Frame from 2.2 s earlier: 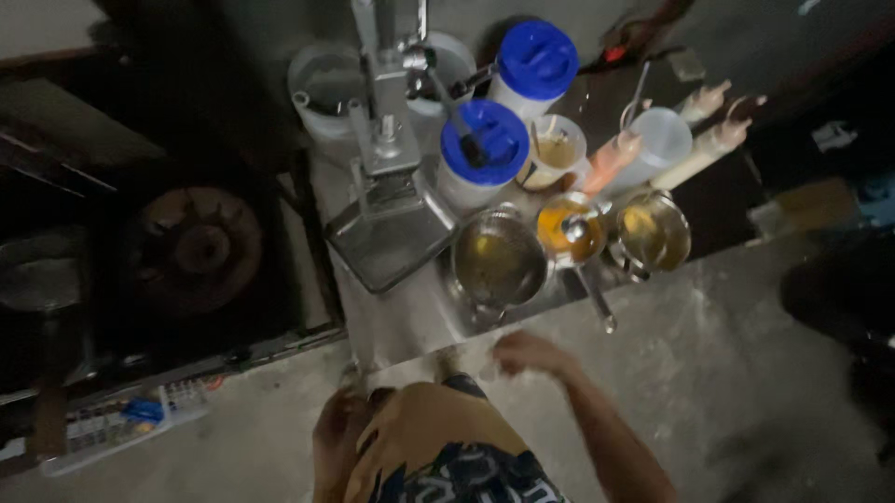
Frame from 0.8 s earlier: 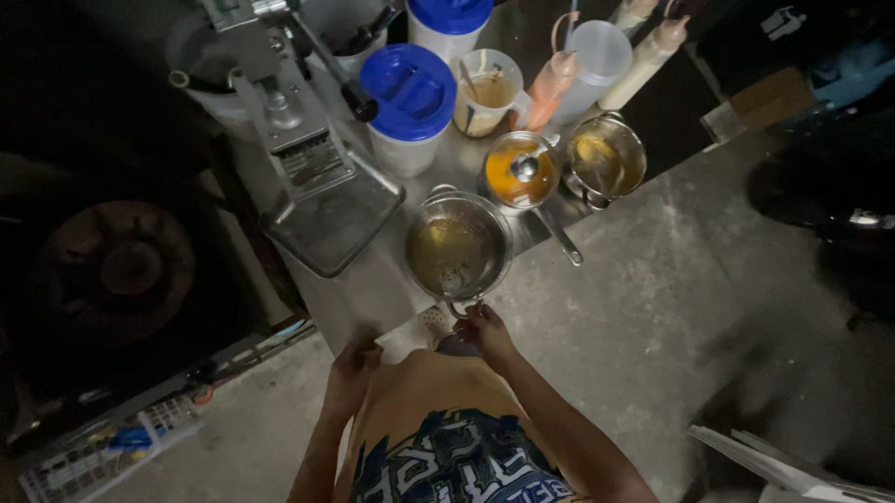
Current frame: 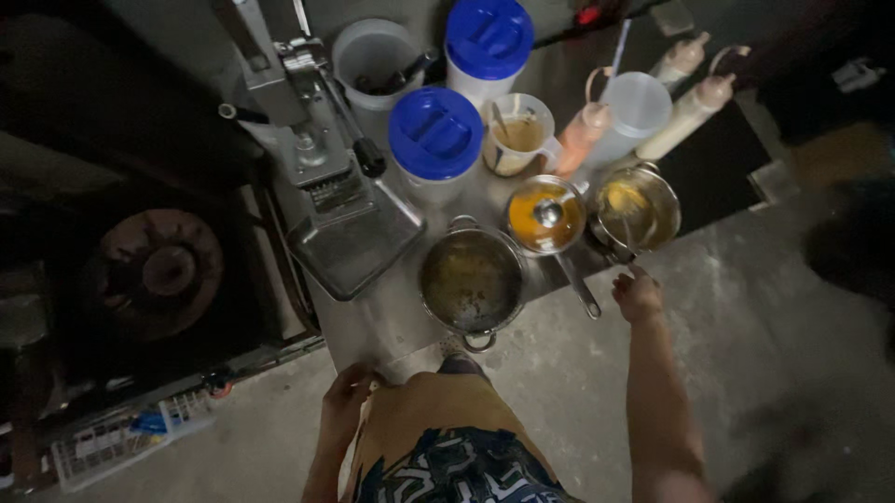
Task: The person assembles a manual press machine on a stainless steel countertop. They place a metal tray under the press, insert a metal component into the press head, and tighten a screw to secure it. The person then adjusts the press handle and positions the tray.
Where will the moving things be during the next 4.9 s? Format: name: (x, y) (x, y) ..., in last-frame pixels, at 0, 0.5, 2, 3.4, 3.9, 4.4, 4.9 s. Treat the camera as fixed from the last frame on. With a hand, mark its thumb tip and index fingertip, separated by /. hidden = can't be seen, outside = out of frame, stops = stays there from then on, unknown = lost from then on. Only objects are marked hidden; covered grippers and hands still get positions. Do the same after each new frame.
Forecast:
steel pot with yellow paste and spoon: (636, 211) (672, 211) (475, 281) stops
translucent tub with red scissors: (376, 64) (376, 64) (376, 64) (394, 62) (407, 54) (405, 58) (389, 66)
long steel knife: (408, 73) (408, 73) (408, 73) (408, 73) (446, 60) (441, 65) (428, 62)
left hand: (366, 377)/(364, 365) (372, 372)/(368, 358) (359, 324)/(352, 313) (375, 393)/(366, 382) (384, 391)/(371, 374) (373, 383)/(362, 374) (374, 404)/(363, 394)
right hand: (633, 260)/(622, 258) (669, 259)/(659, 246) (437, 187)/(434, 175) (421, 58)/(420, 47) (456, 69)/(458, 49) (451, 71)/(450, 52) (417, 58)/(415, 61)

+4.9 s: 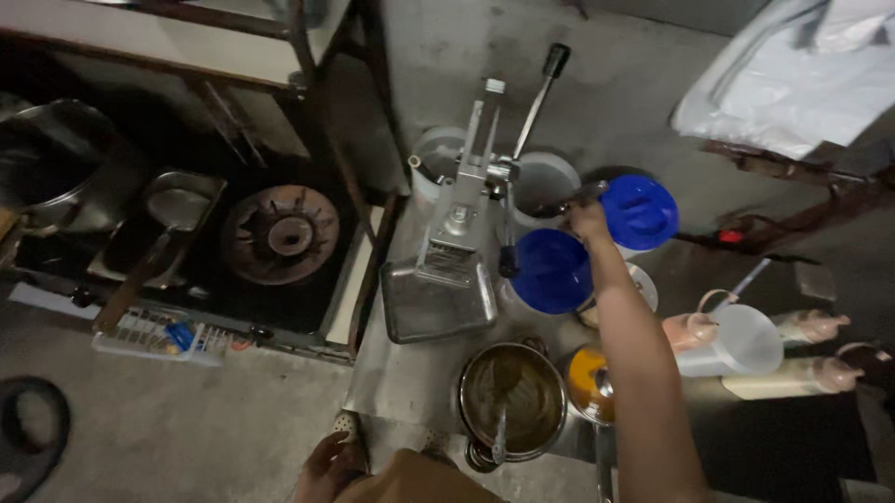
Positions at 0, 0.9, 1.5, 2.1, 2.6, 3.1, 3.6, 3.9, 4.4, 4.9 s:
long steel knife: (573, 201) (583, 274) (593, 343) (530, 326) (530, 310) (529, 311) (539, 290) (541, 265) (538, 311) (563, 314)
left hand: (350, 446)/(347, 430) (347, 409)/(346, 393) (392, 340)/(397, 326) (415, 299)/(418, 287) (419, 288)/(425, 269) (418, 288)/(426, 269) (419, 277)/(427, 264) (419, 279)/(427, 262) (446, 305)/(450, 302) (487, 292)/(499, 293)
right hand: (567, 193)/(563, 194) (661, 163)/(710, 148) (682, 394)/(677, 372) (611, 368)/(602, 345) (616, 348)/(599, 334) (599, 338)/(598, 331) (608, 300)/(616, 298) (607, 253)/(616, 244) (600, 334)/(608, 332) (626, 327)/(639, 328)

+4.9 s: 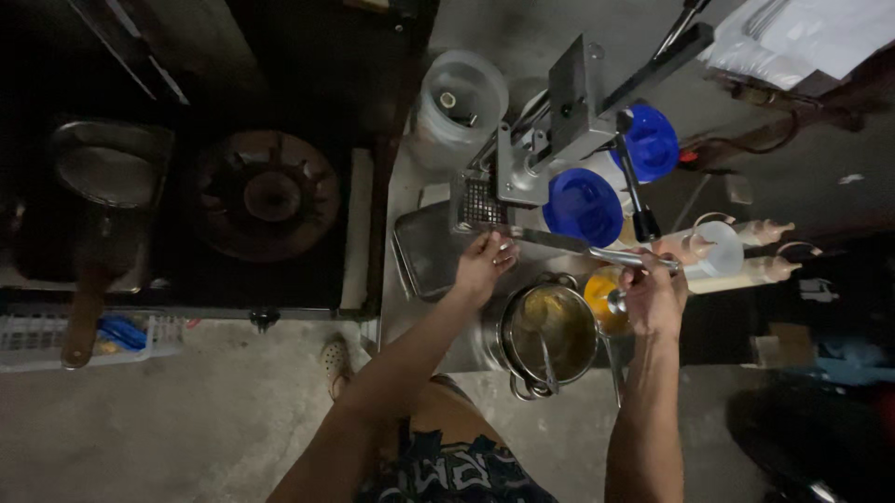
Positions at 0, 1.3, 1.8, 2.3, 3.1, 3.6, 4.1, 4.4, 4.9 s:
long steel knife: (580, 249) (595, 216) (590, 289) (589, 254) (615, 201) (613, 195) stops
left hand: (494, 234)/(503, 233) (449, 225)/(459, 214) (450, 216)/(465, 207) (434, 221)/(453, 211) (436, 211)/(439, 202) (416, 214)/(430, 211) (428, 214)/(429, 208) (454, 235)/(452, 229) (559, 244)/(534, 220)
right hand: (647, 256)/(656, 255) (677, 197)/(669, 204) (663, 305)/(662, 301) (662, 288)/(657, 279) (669, 204)/(675, 208) (667, 192)/(673, 196) (665, 188)/(671, 193) (665, 188)/(672, 193) (648, 182)/(670, 184)

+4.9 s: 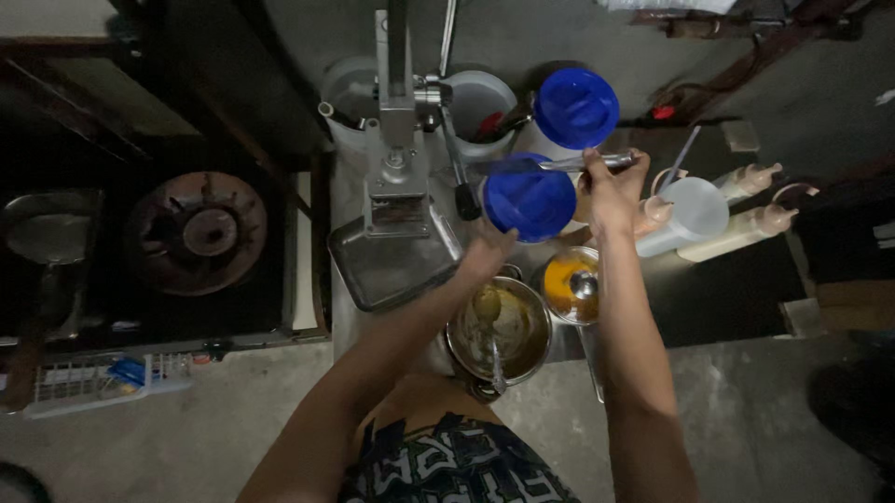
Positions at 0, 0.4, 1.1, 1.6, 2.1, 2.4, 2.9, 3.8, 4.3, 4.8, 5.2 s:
long steel knife: (552, 165) (557, 158) (504, 78) (550, 63) (509, 115) stops
left hand: (517, 232)/(495, 211) (466, 275)/(461, 258) (392, 270)/(388, 252) (382, 241)/(387, 228) (367, 237)/(378, 221) (374, 227)/(382, 217) (389, 224)/(388, 214) (387, 225)/(388, 209) (382, 229)/(392, 215) (384, 226)/(390, 214) (374, 225)/(388, 214)
right hand: (588, 150)/(617, 147) (585, 144)/(611, 136) (526, 36)/(536, 16) (619, 12)/outside (524, 112)/(528, 103) (436, 175)/(436, 161) (437, 180)/(434, 164) (445, 182)/(441, 162) (447, 189)/(444, 162) (445, 187)/(436, 170) (445, 184)/(440, 161)

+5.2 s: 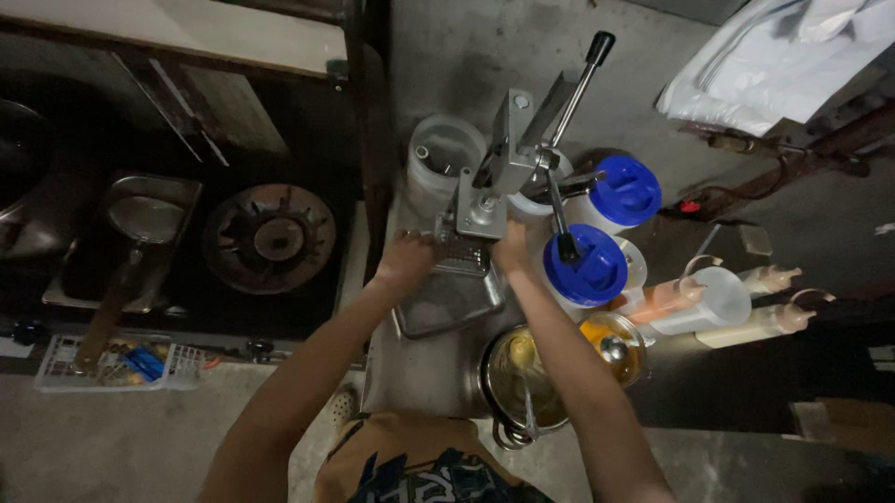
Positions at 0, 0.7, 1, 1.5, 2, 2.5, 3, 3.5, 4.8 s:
long steel knife: (568, 183) (568, 183) (568, 183) (568, 183) (568, 183) (568, 183) (579, 181) (590, 178) (565, 248)
left hand: (425, 260)/(438, 252) (428, 259)/(434, 253) (427, 262)/(443, 247) (433, 263)/(440, 246) (428, 263)/(434, 253) (389, 274)/(385, 265) (395, 275)/(392, 266) (366, 317)/(366, 319) (518, 280)/(531, 227)
right hand: (490, 235)/(489, 214) (488, 237)/(488, 208) (486, 235)/(490, 209) (487, 234)/(493, 210) (601, 111)/(601, 93) (651, 193)/(634, 177) (589, 198)/(561, 184) (627, 165)/(638, 160) (580, 253)/(604, 233)

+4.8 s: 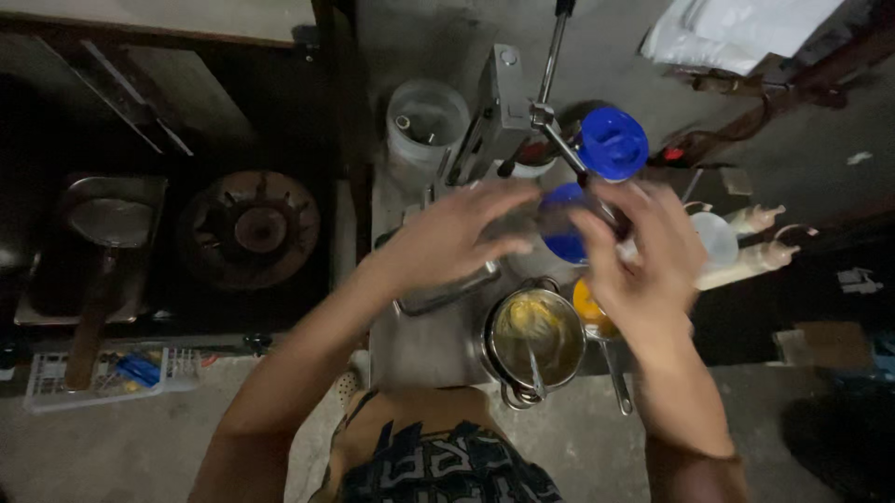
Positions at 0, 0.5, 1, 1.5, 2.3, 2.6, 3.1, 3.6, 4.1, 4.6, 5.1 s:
long steel knife: (566, 212) (527, 144) (523, 137) (525, 139) (550, 196) (545, 180) (526, 151) (472, 173) (489, 146) (507, 139) (500, 130)
left hand: (520, 249)/(528, 193) (519, 182)/(517, 119) (520, 178)/(520, 116) (521, 178)/(523, 117) (540, 225)/(545, 177) (540, 218)/(535, 173) (527, 182)/(514, 148) (494, 181)/(474, 164) (498, 182)/(489, 141) (507, 168)/(506, 125) (508, 159)/(487, 125)
right hand: (584, 216)/(608, 194) (526, 116)/(548, 113) (521, 110)/(543, 105) (525, 110)/(547, 110) (552, 187)/(575, 166) (546, 182)/(564, 156) (532, 147)/(534, 119) (499, 166)/(472, 154) (487, 150)/(483, 113) (521, 128)/(502, 106) (504, 118)/(501, 88)

